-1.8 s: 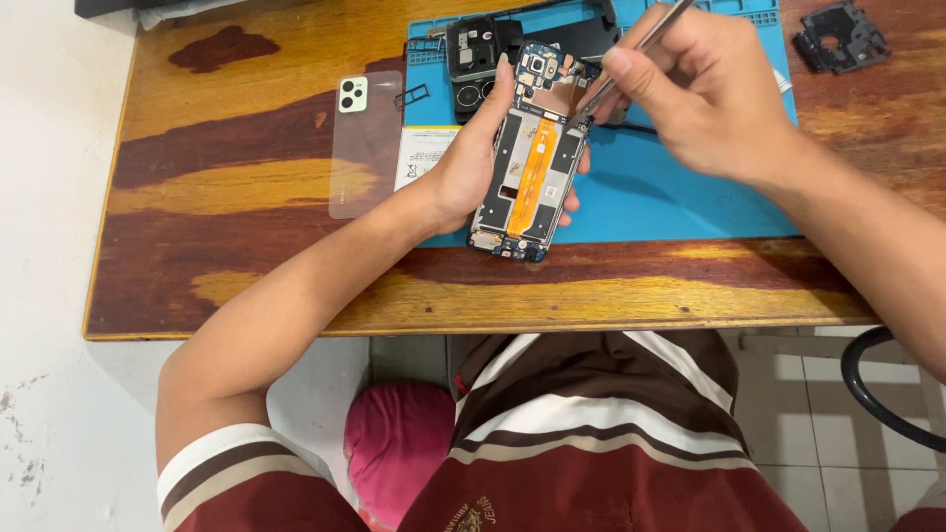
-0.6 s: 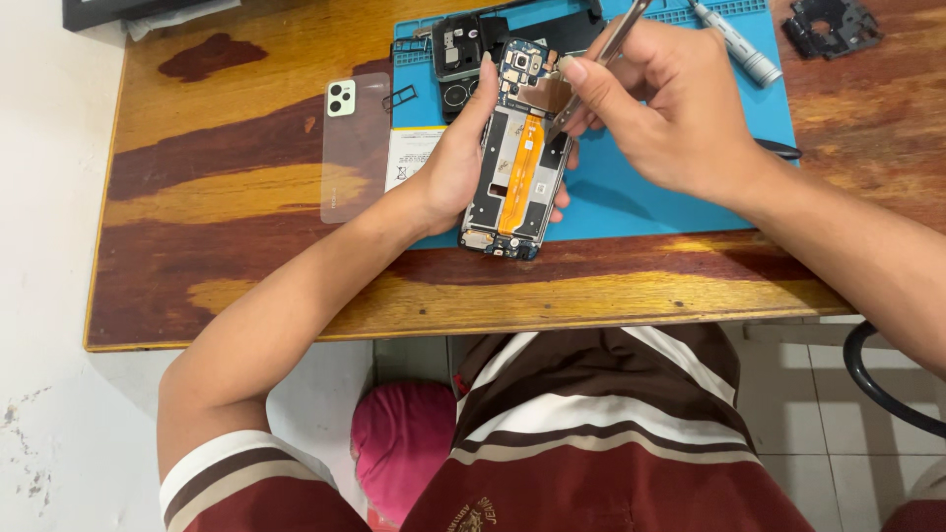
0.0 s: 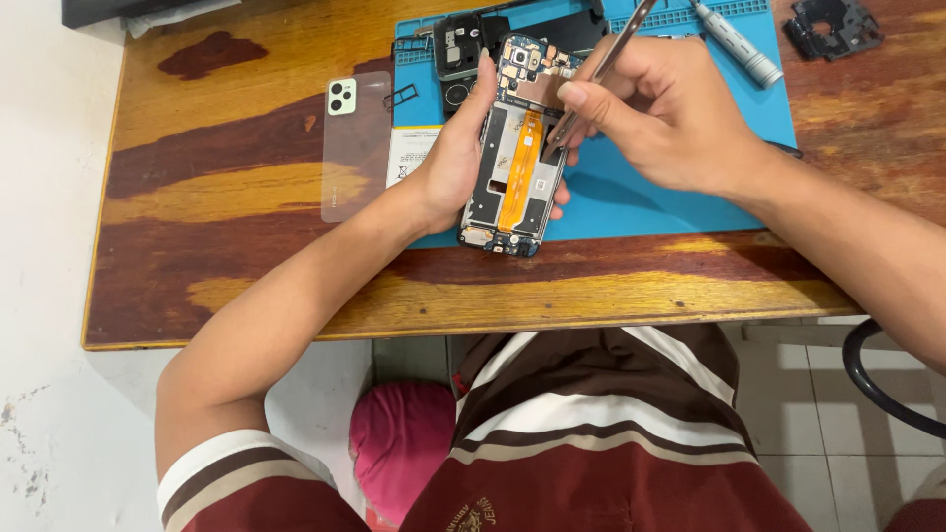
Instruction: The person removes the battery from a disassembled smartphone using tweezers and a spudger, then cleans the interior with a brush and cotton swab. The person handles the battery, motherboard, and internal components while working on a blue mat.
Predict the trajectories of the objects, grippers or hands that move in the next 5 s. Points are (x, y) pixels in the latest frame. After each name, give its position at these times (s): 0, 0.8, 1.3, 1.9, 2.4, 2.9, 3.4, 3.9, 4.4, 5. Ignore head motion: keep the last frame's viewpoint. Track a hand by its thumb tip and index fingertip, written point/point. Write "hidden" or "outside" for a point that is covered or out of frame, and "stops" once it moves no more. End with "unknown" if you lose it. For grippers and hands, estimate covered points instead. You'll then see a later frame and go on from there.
opened smartphone with orange flex cable: (522, 146) (519, 148) (519, 147) (520, 141) (522, 146) (524, 148) (518, 166) stops
metal pry tool: (599, 80) (592, 83) (596, 80) (602, 96) (586, 101) (586, 109) (559, 140) (548, 154) (535, 174) (533, 170)
left hand: (477, 43)/(583, 125) (476, 46)/(579, 125) (476, 49)/(579, 121) (464, 48)/(577, 109) (477, 48)/(573, 140) (485, 50)/(571, 146) (526, 62)/(564, 161) (526, 69)/(560, 173) (529, 72)/(561, 161) (527, 73)/(567, 158)
right hand: (571, 95)/(571, 104) (570, 99)/(570, 108) (570, 105)/(575, 119) (569, 129)/(577, 145) (558, 139)/(557, 145) (562, 132)/(561, 147) (531, 180)/(534, 184) (522, 190)/(530, 196) (520, 203)/(531, 201) (522, 208)/(538, 208)

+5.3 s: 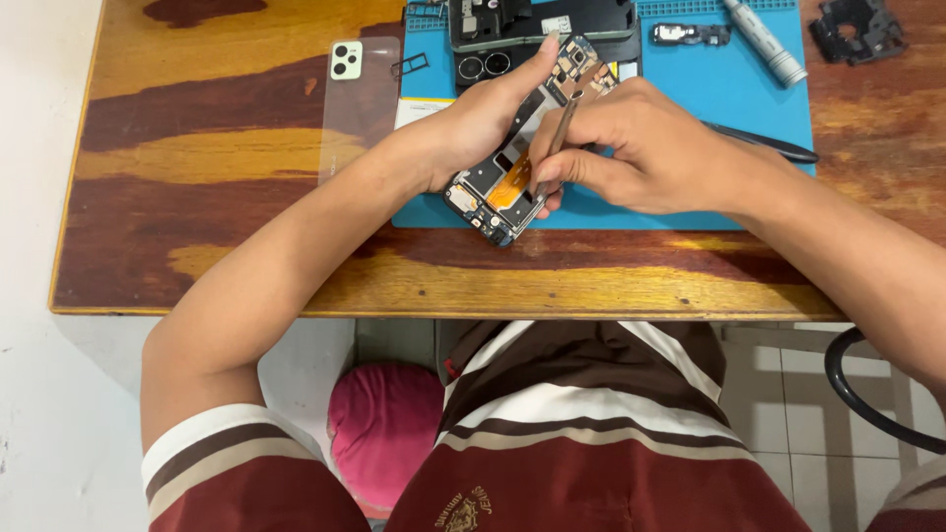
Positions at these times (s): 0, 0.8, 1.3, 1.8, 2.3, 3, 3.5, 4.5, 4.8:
metal pry tool: (559, 136) (555, 151) (559, 148) (556, 159) (557, 162) (532, 160) (557, 138) (547, 142) (546, 141)
left hand: (550, 38)/(578, 143) (545, 42)/(578, 133) (547, 46)/(584, 118) (548, 40)/(580, 132) (546, 50)/(581, 138) (559, 34)/(585, 95) (564, 31)/(593, 121) (561, 38)/(588, 127) (557, 40)/(582, 144)
right hand: (539, 178)/(551, 181) (539, 186)/(537, 188) (534, 185)/(540, 188) (536, 193)/(541, 193) (541, 194)/(546, 197) (526, 202)/(536, 197) (545, 183)/(547, 187) (534, 192)/(540, 191) (538, 187)/(540, 187)

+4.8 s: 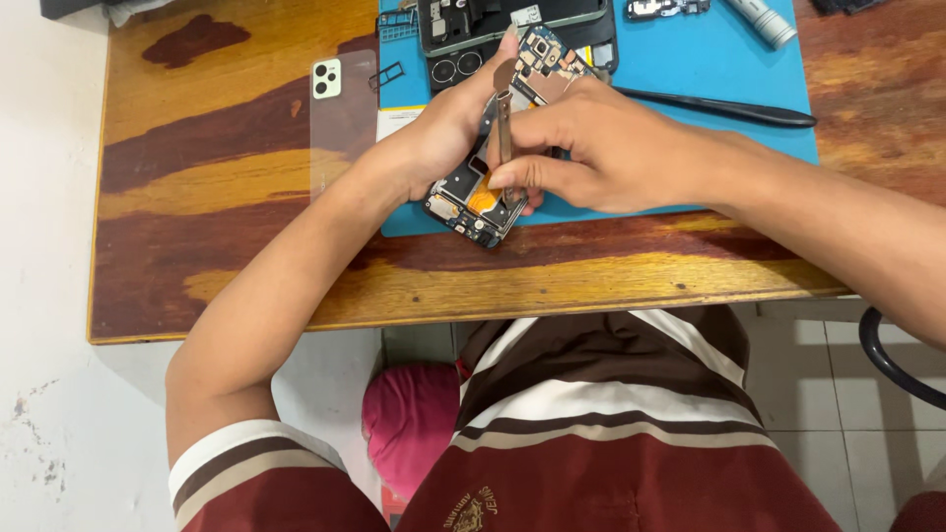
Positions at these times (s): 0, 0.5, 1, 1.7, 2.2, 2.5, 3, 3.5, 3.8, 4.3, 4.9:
metal pry tool: (506, 136) (492, 189) (499, 148) (494, 138) (496, 164) (482, 129) (487, 156) (495, 120) (492, 142) (496, 132) (506, 144)
left hand: (512, 34)/(556, 134) (525, 35)/(550, 79) (518, 35)/(545, 92) (510, 42)/(545, 141) (508, 31)/(560, 93) (509, 30)/(557, 126) (502, 18)/(564, 68) (484, 19)/(534, 158) (491, 14)/(558, 120) (483, 24)/(542, 147) (497, 30)/(559, 128)
right hand: (501, 182)/(506, 182) (507, 222)/(523, 204) (502, 195)/(520, 192) (495, 194)/(505, 190) (491, 205)/(498, 201) (485, 185)/(492, 184) (480, 201)/(481, 194) (485, 173)/(496, 175) (488, 194)/(491, 184) (489, 175)/(495, 181) (495, 177)/(499, 184)

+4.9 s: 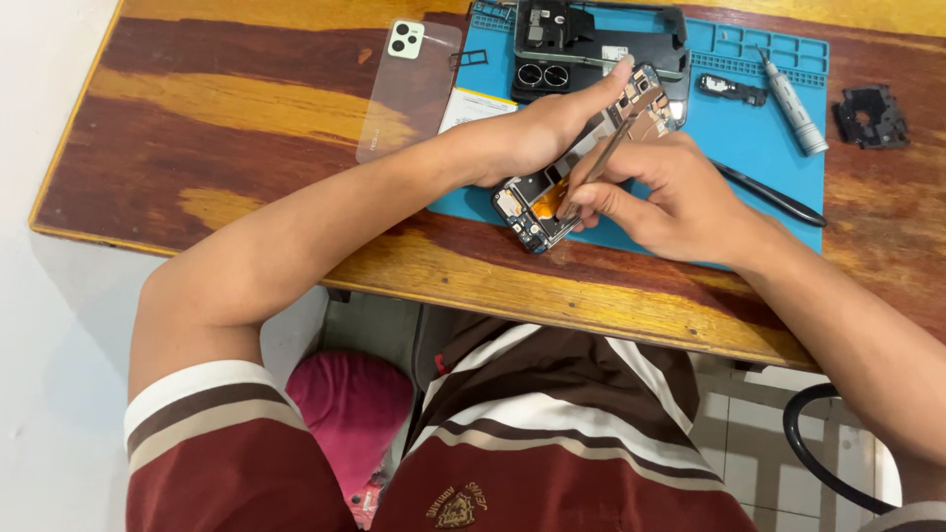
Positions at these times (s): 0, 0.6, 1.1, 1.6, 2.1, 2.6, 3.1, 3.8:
metal pry tool: (599, 164) (594, 174) (590, 181) (590, 177) (582, 177) (580, 196) (595, 160) (594, 159)
left hand: (619, 64)/(623, 166) (628, 66)/(632, 136) (620, 73)/(616, 138) (617, 80)/(616, 132) (619, 79)/(626, 150) (618, 82)/(620, 132) (618, 81)/(603, 186) (606, 83)/(604, 162)
right hand: (580, 190)/(577, 198) (573, 206)/(569, 205) (574, 214)/(571, 215) (575, 219)/(573, 219) (572, 225)/(569, 219) (574, 232)/(579, 225) (578, 204)/(575, 211) (574, 212)/(567, 215)

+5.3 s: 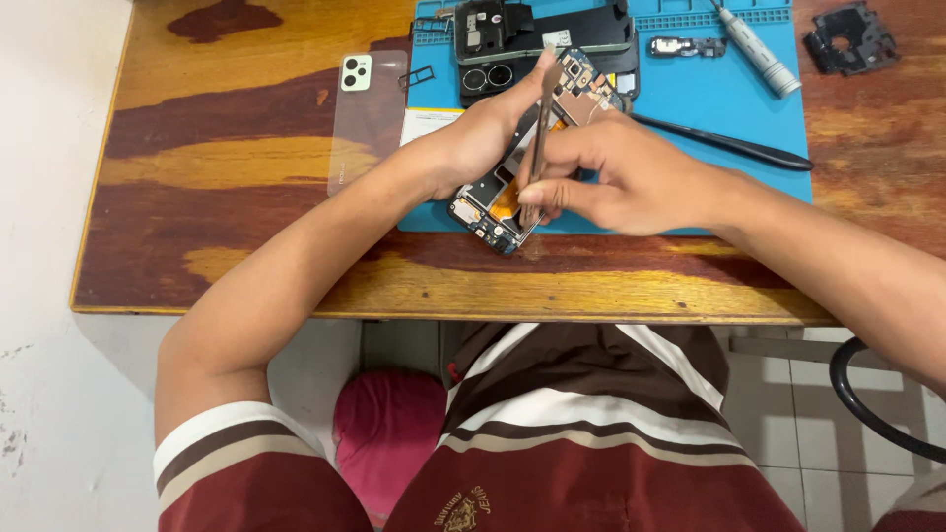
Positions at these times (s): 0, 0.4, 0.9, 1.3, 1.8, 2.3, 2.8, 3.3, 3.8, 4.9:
opened smartphone with orange flex cable: (534, 149) (530, 151) (530, 151) (531, 175) (505, 209) (553, 141) (558, 127) (558, 129) (548, 110) (510, 57)
metal pry tool: (538, 143) (548, 145) (548, 152) (555, 166) (529, 197) (577, 130) (578, 118) (598, 86) outside outside
black cleaning brush: (709, 137) (709, 137) (709, 137) (709, 137) (709, 137) (709, 137) (709, 137) (709, 137) (709, 137) (686, 49)
left hand: (547, 49)/(588, 130) (545, 52)/(586, 123) (537, 64)/(576, 141) (541, 74)/(587, 150) (529, 93)/(566, 193) (568, 27)/(611, 107) (574, 15)/(613, 109) (574, 10)/(612, 108) outside/(629, 85) outside
right hand: (526, 198)/(530, 204) (520, 190)/(520, 201) (521, 191)/(521, 200) (526, 207)/(524, 214) (506, 239)/(503, 249) (556, 173)/(559, 184) (551, 161)/(561, 174) (563, 143)/(565, 152) outside (765, 42)/outside

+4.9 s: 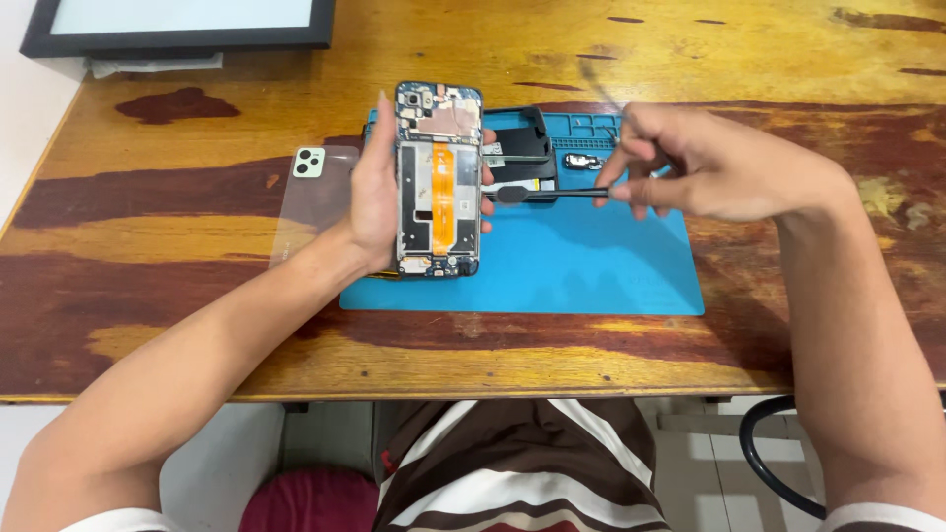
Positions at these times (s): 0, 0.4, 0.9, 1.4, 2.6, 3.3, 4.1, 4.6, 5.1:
opened smartphone with orange flex cable: (439, 180) (458, 201) (459, 200) stops
metal pry tool: (603, 92) (590, 103) (574, 116) (559, 130) hidden (535, 182) (547, 155) (555, 138) (557, 142)
black cleaning brush: (576, 194) (554, 222) (566, 194) (568, 192) (547, 232) (551, 237) (536, 237) (559, 196) (566, 183)
left hand: (377, 93)/(494, 135) (422, 117)/(512, 169) (427, 119)/(512, 174) (430, 124)/(513, 179) (481, 180)/(508, 186) (483, 184)/(508, 191) (477, 185)/(508, 189) (477, 184)/(508, 188) (477, 185)/(502, 196)
right hand: (625, 191)/(656, 166) (563, 220)/(604, 186) (566, 196)/(616, 164) (569, 198)/(619, 172) (560, 239)/(614, 202) (556, 248)/(615, 204) (543, 250)/(592, 212) (563, 207)/(625, 175) (574, 196)/(639, 170)

